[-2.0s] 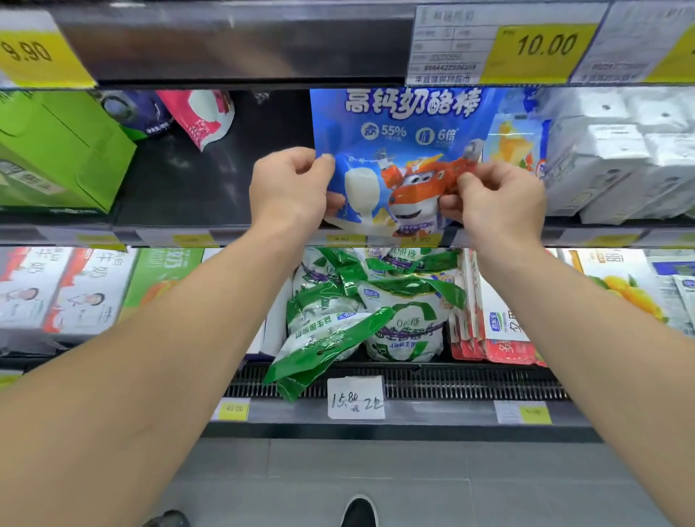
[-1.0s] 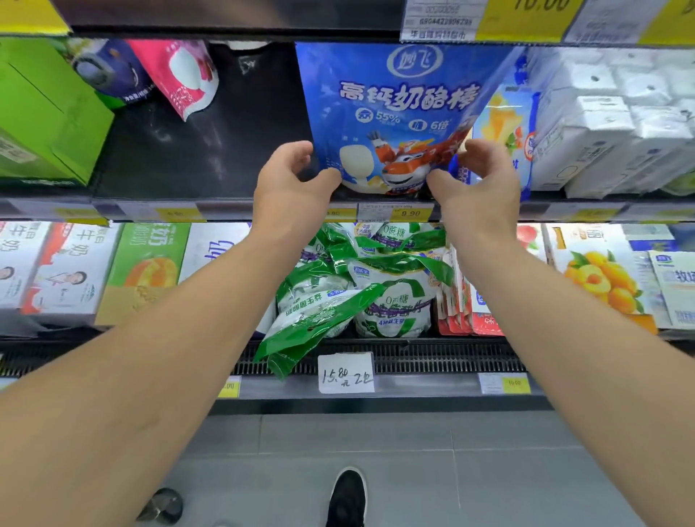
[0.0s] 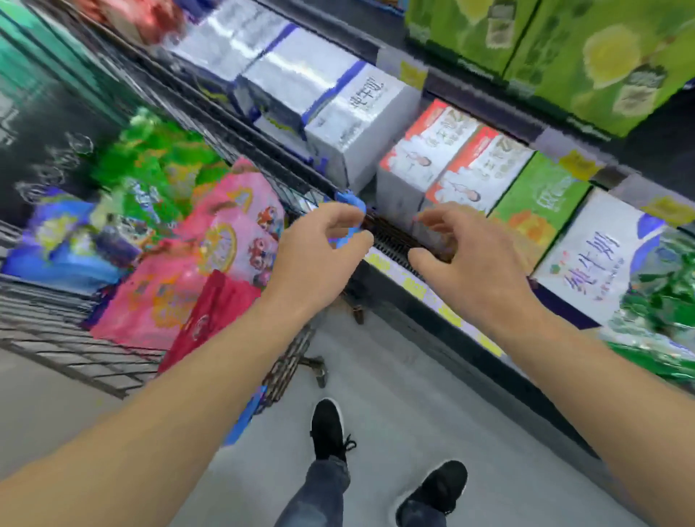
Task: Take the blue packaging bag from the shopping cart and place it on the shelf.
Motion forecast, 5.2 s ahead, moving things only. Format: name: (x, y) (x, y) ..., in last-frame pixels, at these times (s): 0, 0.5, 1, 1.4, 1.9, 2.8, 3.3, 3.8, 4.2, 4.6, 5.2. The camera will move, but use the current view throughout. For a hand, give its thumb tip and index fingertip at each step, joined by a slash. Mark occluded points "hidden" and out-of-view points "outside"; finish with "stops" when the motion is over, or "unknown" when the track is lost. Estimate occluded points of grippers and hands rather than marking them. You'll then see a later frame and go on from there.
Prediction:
blue cheese stick pouch: (349, 279) (286, 271) (281, 271) (232, 234) (215, 181) (637, 237) outside outside outside outside outside
left hand: (369, 238)/(369, 221) (217, 267)/(217, 251) (250, 248)/(250, 240) (244, 244)/(229, 252) (200, 198)/(204, 193) (538, 239)/(549, 260) outside outside outside outside outside
right hand: (414, 253)/(412, 223) (312, 254)/(291, 250) (297, 253)/(292, 257) (244, 206)/(243, 209) (278, 179)/(260, 142) (688, 274)/(669, 283) outside outside outside outside outside

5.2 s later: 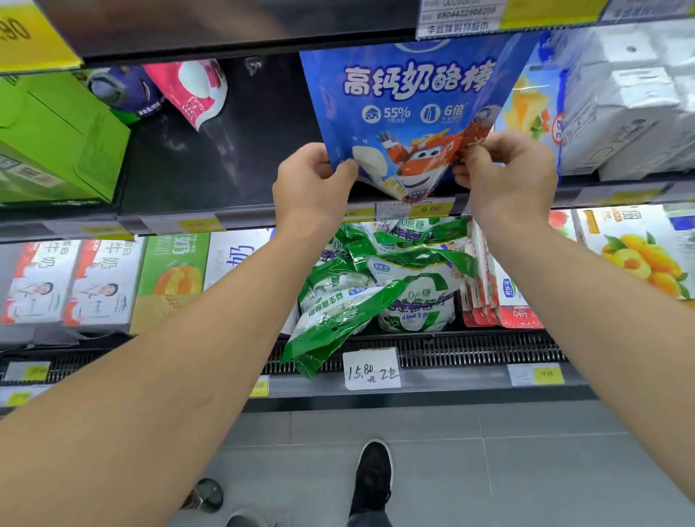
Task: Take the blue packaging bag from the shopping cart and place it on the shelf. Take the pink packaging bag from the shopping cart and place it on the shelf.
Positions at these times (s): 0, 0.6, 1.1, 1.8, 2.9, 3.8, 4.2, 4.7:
blue cheese stick pouch: (408, 114) (406, 116) (407, 111) (390, 119) stops
left hand: (354, 159)/(353, 157) (355, 188)/(349, 154) (371, 229)/(354, 149) (235, 300)/(221, 246) outside outside outside outside
right hand: (472, 145)/(460, 156) (466, 149)/(477, 142) (415, 218)/(438, 147) (309, 305)/(313, 248) outside outside unknown

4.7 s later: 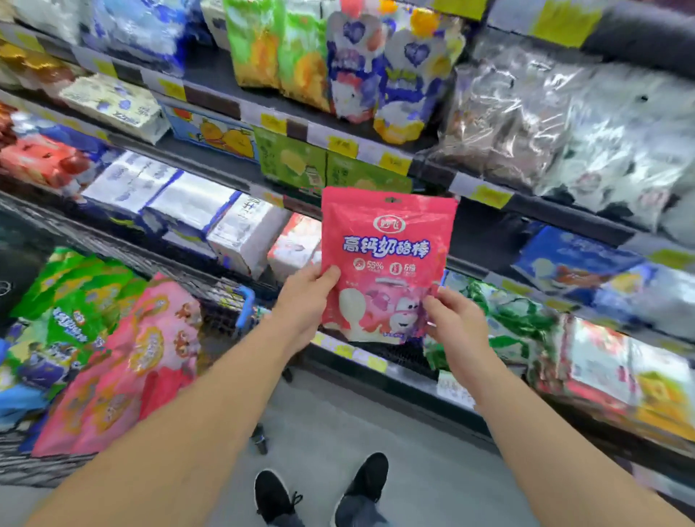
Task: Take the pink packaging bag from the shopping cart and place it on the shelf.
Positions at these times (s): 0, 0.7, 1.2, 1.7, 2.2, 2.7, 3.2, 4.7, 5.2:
pink cheese stick pouch: (383, 266) (474, 265) (480, 230) (487, 227) (503, 222) (504, 224) hidden hidden hidden
pink cheese stick pouch: hidden hidden hidden hidden hidden hidden hidden (124, 371) (169, 290)
left hand: (335, 270)/(348, 275) (430, 268)/(430, 275) (442, 226)/(443, 232) (457, 244)/(456, 228) (479, 235)/(484, 226) (428, 263)/(422, 243) (259, 321)/(260, 307) (103, 378)/(107, 372) (125, 302)/(134, 300)
right hand: (423, 299)/(413, 297) (500, 294)/(496, 302) (503, 250)/(499, 256) (479, 266)/(492, 248) (482, 259)/(509, 237) (452, 282)/(459, 261) (299, 335)/(294, 312) (153, 338)/(149, 341) (215, 300)/(210, 299)

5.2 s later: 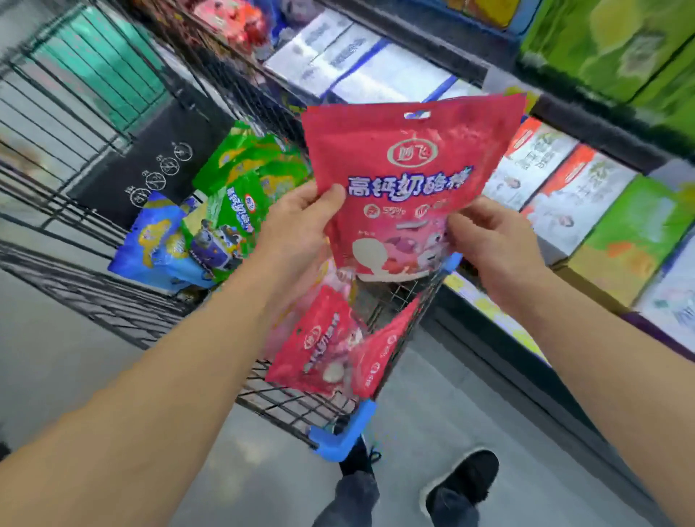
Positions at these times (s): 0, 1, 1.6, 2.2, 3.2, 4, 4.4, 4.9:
pink cheese stick pouch: (404, 190) outside outside outside hidden hidden hidden hidden
pink cheese stick pouch: (317, 346) (317, 346) (317, 346) (317, 346) (317, 346) (305, 334) (307, 336) (329, 291)
left hand: (343, 192)/(359, 192) outside outside outside (574, 268)/(569, 243) (275, 311)/(267, 286) (266, 311)/(261, 289) (301, 314)/(291, 298)
right hand: (445, 225)/(435, 221) outside outside outside (633, 287)/(622, 249) (313, 303)/(308, 267) (300, 309)/(311, 267) (322, 279)/(314, 277)

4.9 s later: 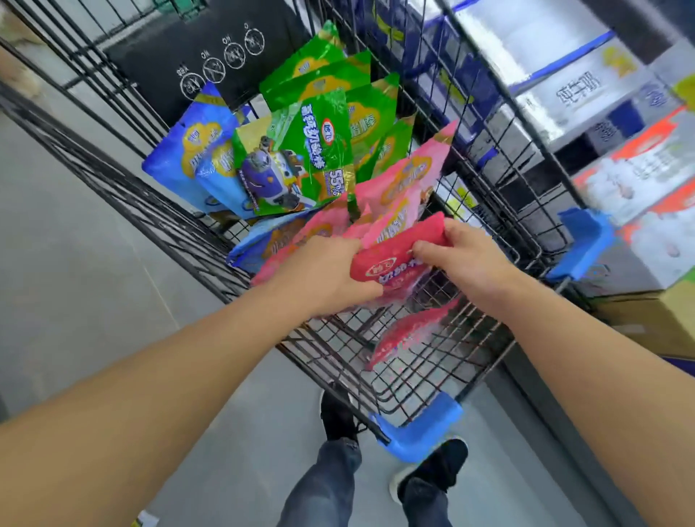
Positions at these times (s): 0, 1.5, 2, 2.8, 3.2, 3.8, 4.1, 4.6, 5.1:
pink cheese stick pouch: (397, 261) outside outside outside outside stops
pink cheese stick pouch: (410, 331) (410, 331) (410, 331) (410, 331) (410, 331) (410, 331) (410, 331) (379, 291) (374, 296)
left hand: (387, 285)/(369, 261) outside outside outside outside outside (495, 263)/(487, 238) (349, 249)/(343, 227) (365, 218)/(362, 224)
right hand: (413, 249)/(405, 243) outside outside outside outside outside (592, 280)/(585, 228) (399, 258)/(414, 209) (407, 287)/(398, 283)

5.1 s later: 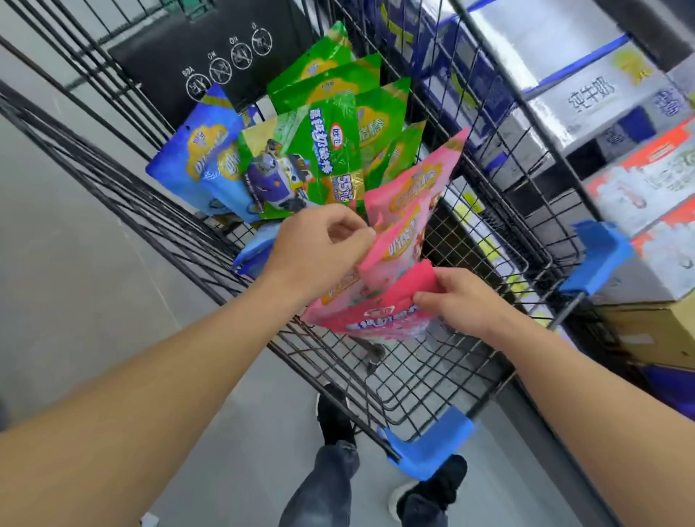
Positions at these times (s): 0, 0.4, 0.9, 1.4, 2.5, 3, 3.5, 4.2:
pink cheese stick pouch: (382, 310) (506, 254) outside outside outside outside outside outside
left hand: (374, 230)/(371, 235) (459, 230)/(462, 246) outside outside outside outside outside outside
right hand: (414, 297)/(405, 293) (553, 238)/(525, 220) outside outside outside outside outside outside

